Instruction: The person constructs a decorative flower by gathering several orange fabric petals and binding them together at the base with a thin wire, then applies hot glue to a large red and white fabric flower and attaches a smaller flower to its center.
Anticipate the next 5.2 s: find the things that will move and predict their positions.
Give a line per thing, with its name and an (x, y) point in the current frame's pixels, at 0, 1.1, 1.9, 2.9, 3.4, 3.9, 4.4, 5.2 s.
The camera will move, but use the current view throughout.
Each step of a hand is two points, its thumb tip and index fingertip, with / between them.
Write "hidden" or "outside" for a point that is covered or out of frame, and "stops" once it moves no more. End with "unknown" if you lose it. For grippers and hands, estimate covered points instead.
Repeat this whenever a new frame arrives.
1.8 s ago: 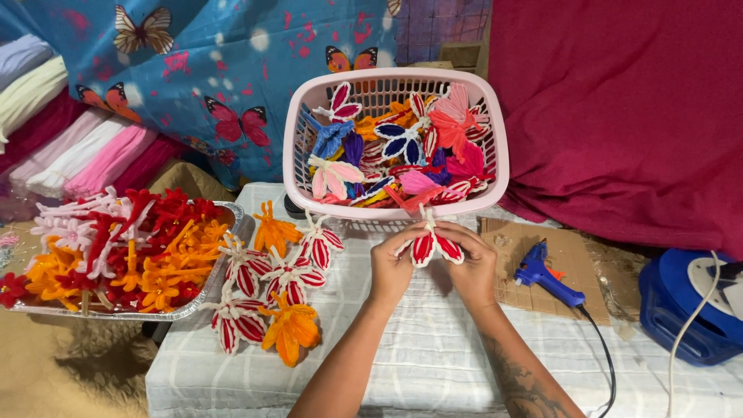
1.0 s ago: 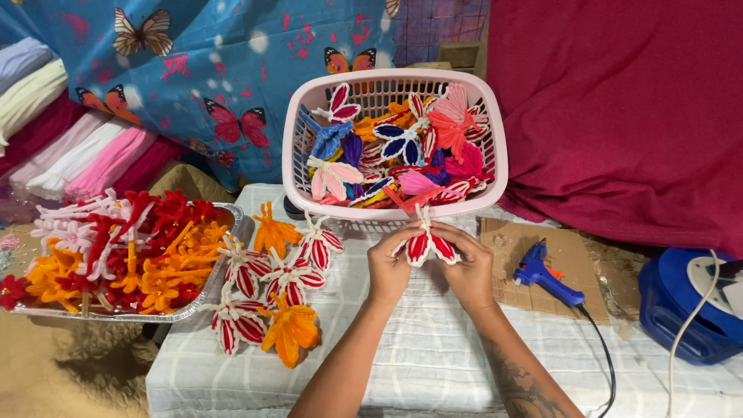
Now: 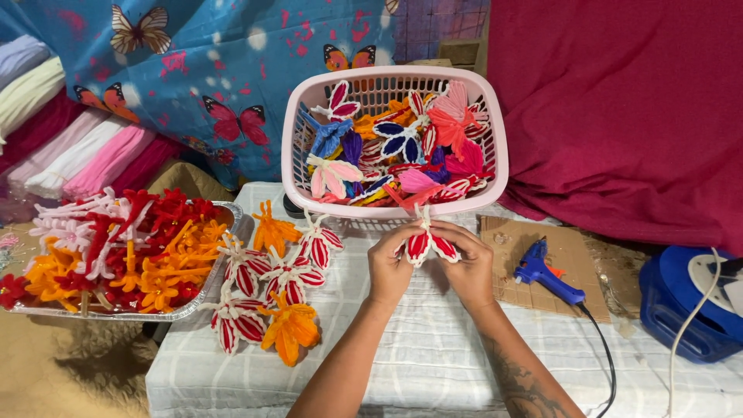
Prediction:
left hand: (421, 238)/(425, 231) (413, 239)/(413, 223) (414, 252)/(423, 220) (424, 242)/(428, 236) stops
right hand: (430, 244)/(428, 232) (446, 251)/(441, 219) (446, 238)/(452, 218) (436, 241)/(438, 235) (432, 240)/(434, 235) stops

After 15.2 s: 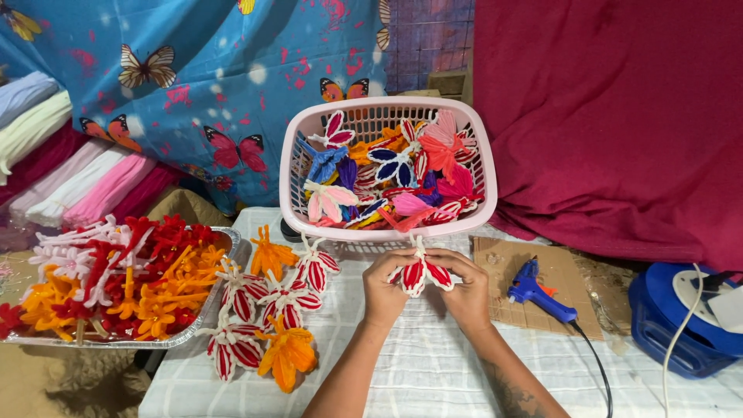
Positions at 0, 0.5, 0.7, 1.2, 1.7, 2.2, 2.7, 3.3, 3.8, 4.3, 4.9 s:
red and white fabric flower: (420, 269) (420, 271) (420, 271) (420, 270) (420, 271) (419, 270) (419, 270) (420, 272) (440, 264) (434, 272) (424, 260)
left hand: (425, 265)/(418, 262) (425, 265)/(419, 262) (425, 266)/(419, 263) (424, 266)/(419, 263) (425, 265)/(419, 264) (423, 266)/(414, 257) (423, 264)/(416, 260) (422, 267)/(417, 268) (408, 259)/(393, 223) (429, 284)/(411, 226) (424, 273)/(406, 234)
right hand: (425, 266)/(424, 260) (426, 267)/(424, 261) (424, 267)/(424, 261) (424, 268)/(424, 262) (424, 267)/(422, 262) (423, 266)/(423, 262) (423, 267)/(422, 264) (422, 269)/(420, 264) (439, 259)/(443, 252) (430, 273)/(433, 253) (435, 279)/(433, 238)

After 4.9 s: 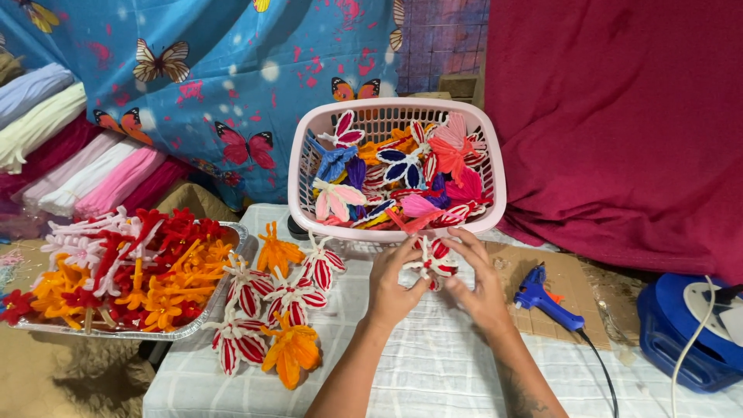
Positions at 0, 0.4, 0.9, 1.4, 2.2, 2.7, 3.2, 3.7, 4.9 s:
left hand: (432, 274)/(415, 235) (429, 284)/(426, 240) (427, 270)/(419, 240) (424, 272)/(428, 244) (434, 276)/(439, 258) (433, 280)/(440, 268) (431, 279)/(436, 267) stops
right hand: (444, 281)/(442, 240) (423, 286)/(423, 268) (446, 275)/(457, 235) (431, 272)/(428, 262) (436, 272)/(436, 261) (429, 274)/(431, 266) (435, 270)/(434, 271) (431, 272)/(432, 262) (433, 266)/(434, 270)

